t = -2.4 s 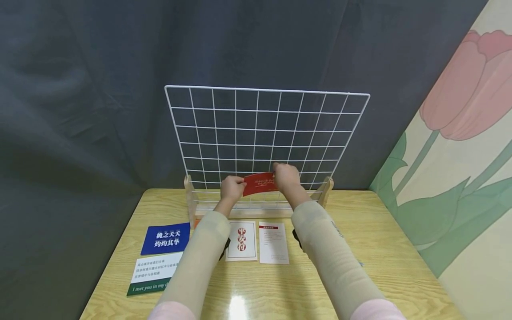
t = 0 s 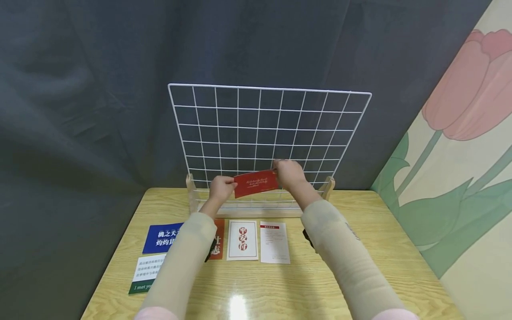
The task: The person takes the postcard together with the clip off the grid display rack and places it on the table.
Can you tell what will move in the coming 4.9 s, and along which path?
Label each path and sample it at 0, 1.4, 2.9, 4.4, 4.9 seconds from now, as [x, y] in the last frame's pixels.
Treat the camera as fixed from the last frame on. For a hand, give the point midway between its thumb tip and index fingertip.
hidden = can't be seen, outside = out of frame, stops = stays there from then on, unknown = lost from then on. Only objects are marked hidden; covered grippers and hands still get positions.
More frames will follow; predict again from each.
red postcard with white script: [256, 183] [246, 187] [245, 209] [243, 238] [243, 250]
small wooden clip with purple decoration: hidden hidden [294, 215] [322, 248] [330, 257]
left hand: [242, 181] [231, 191] [231, 209] [227, 238] [228, 247]
right hand: [284, 173] [289, 181] [300, 216] [329, 253] [339, 260]

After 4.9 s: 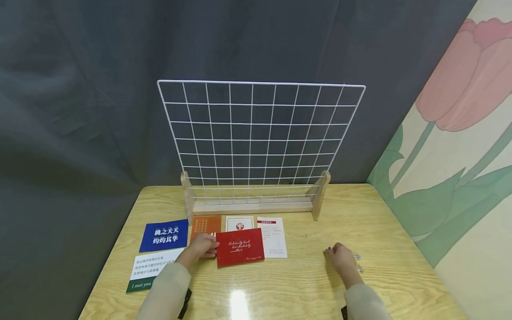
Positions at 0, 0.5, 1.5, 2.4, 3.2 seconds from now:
red postcard with white script: [240, 247] [237, 257] [232, 268] [226, 273] [226, 274]
small wooden clip with purple decoration: [326, 251] [331, 254] [338, 257] hidden [340, 258]
left hand: [225, 245] [223, 253] [216, 264] [211, 269] [209, 270]
right hand: [336, 253] [343, 259] [350, 263] unknown

